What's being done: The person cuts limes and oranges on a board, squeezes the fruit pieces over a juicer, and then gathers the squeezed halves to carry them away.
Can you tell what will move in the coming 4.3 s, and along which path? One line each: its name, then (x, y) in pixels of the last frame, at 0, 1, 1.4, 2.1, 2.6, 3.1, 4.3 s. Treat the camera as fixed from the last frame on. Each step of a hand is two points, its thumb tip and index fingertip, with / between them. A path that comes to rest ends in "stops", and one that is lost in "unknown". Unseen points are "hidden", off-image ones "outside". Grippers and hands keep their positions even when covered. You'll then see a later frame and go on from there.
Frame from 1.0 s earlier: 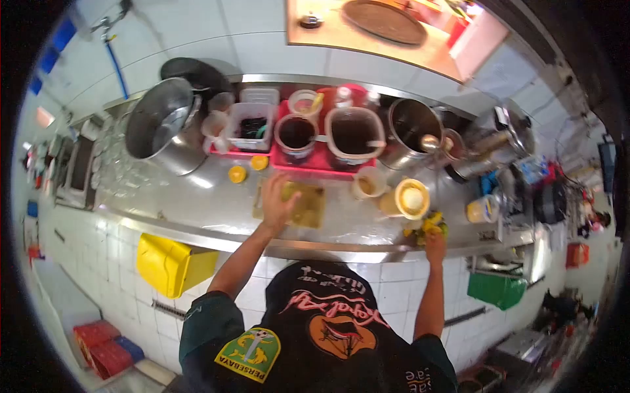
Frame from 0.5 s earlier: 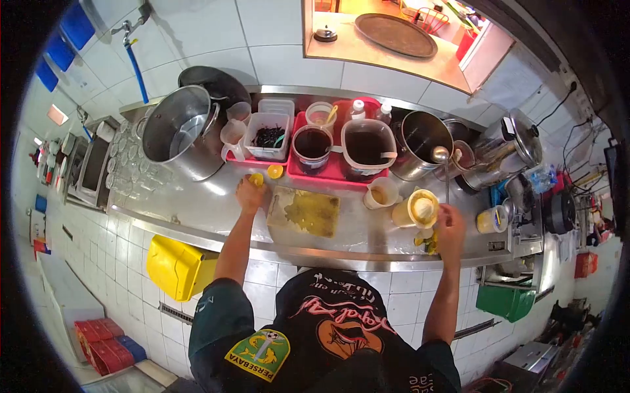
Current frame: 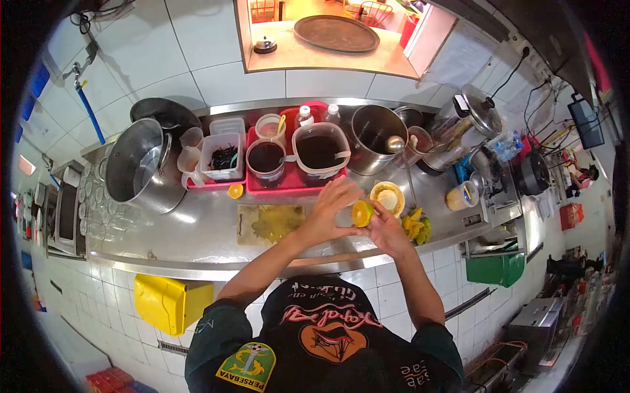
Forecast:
orange half: (361, 213) (385, 196) (389, 193) hidden hidden (422, 228) hidden
orange half: (235, 191) (235, 191) (235, 191) (235, 191) (235, 191) (235, 191) (368, 225)
left hand: (357, 230)/(359, 193) (388, 220)/(381, 183) unknown
right hand: (374, 217)/(363, 198) (388, 187)/(398, 187) (393, 203)/(393, 188) (387, 182)/(396, 194) (391, 192)/(399, 200) (418, 232)/(425, 230) (381, 229)/(370, 213)

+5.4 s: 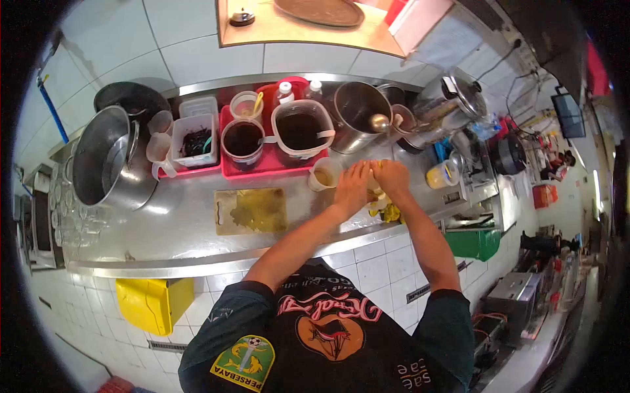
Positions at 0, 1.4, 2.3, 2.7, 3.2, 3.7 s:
bunch of squeezed citrus halves: (389, 210) (391, 208) (392, 209) (393, 209) (410, 203) (468, 243)
bunch of squeezed citrus halves: hidden (387, 208) (383, 205) (386, 207) (398, 200) (456, 206)
left hand: (375, 199)/(368, 161) (390, 223)/(389, 194) (387, 220)/(390, 203) (389, 219)/(391, 204) (406, 208)/(405, 197) (460, 201)/(458, 202)
right hand: (375, 162)/(384, 171) (399, 223)/(397, 194) (395, 223)/(397, 200) (396, 222)/(397, 200) (408, 209)/(413, 194) (473, 241)/(472, 238)

